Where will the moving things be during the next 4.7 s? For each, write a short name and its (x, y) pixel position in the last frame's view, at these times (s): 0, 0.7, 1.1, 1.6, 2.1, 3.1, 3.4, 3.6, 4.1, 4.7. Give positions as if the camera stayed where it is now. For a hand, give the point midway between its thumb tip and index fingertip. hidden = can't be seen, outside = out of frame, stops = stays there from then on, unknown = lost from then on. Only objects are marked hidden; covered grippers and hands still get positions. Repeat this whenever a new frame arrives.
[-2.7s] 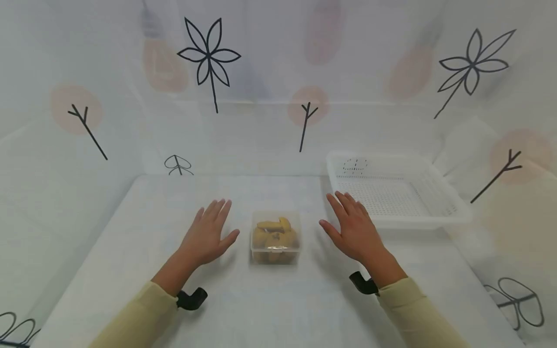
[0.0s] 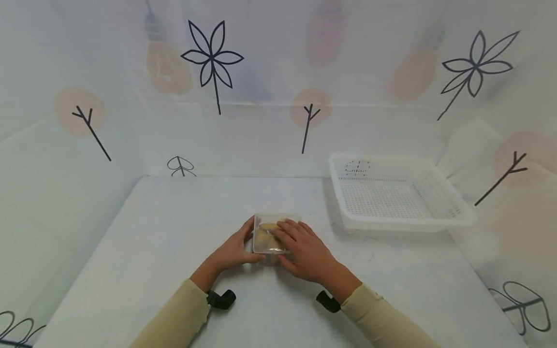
right hand: (282, 245) (284, 246) (283, 246) (282, 242) (286, 235) (289, 187) (291, 181) stops

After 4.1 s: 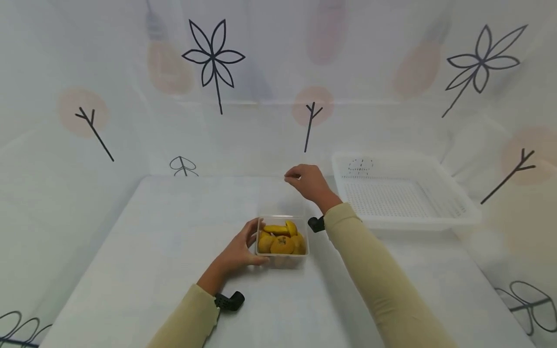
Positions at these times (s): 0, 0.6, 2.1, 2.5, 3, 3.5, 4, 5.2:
right hand: (293, 179) (295, 181) (296, 204) (294, 218) (292, 230) (292, 232) (292, 230) (299, 217)

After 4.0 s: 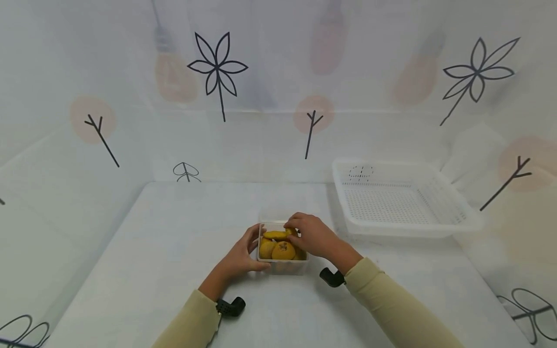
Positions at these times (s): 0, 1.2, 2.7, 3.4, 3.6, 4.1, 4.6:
yellow toy mushroom: (282, 235) (287, 230) (336, 194) (362, 193) (367, 194) (373, 201) (379, 206)
right hand: (293, 235) (300, 221) (353, 186) (383, 185) (387, 187) (392, 193) (398, 199)

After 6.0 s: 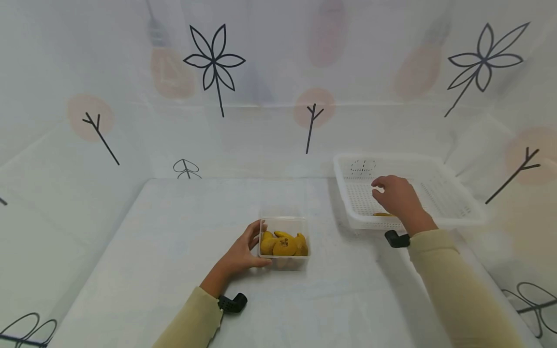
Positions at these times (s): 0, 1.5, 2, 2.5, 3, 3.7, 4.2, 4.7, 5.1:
right hand: (382, 190) (330, 210) (316, 219) (304, 229) (292, 242) (286, 250) stops

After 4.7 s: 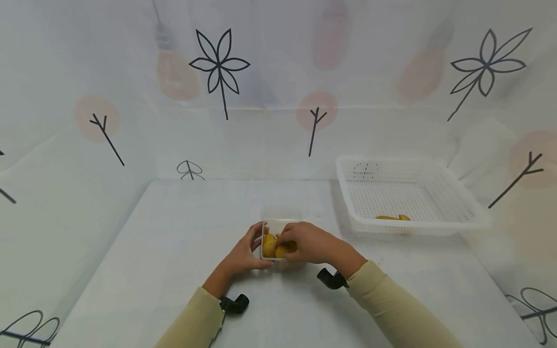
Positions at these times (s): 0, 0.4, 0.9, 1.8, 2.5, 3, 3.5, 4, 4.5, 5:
yellow toy mushroom: (285, 248) (286, 248) (288, 245) (293, 237) (311, 214) (330, 198) (347, 189) (364, 185) (379, 185) (390, 189)
right hand: (289, 253) (289, 254) (291, 249) (298, 235) (320, 214) (343, 197) (363, 188) (382, 184) (396, 181) (407, 184)

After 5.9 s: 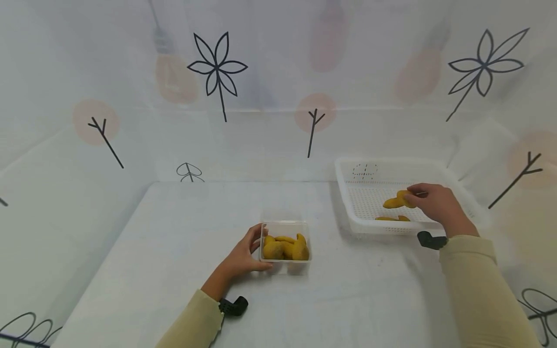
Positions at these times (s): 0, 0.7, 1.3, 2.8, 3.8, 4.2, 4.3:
right hand: (415, 194) (414, 195) (394, 194) (340, 212) (314, 236) (307, 245) (307, 246)

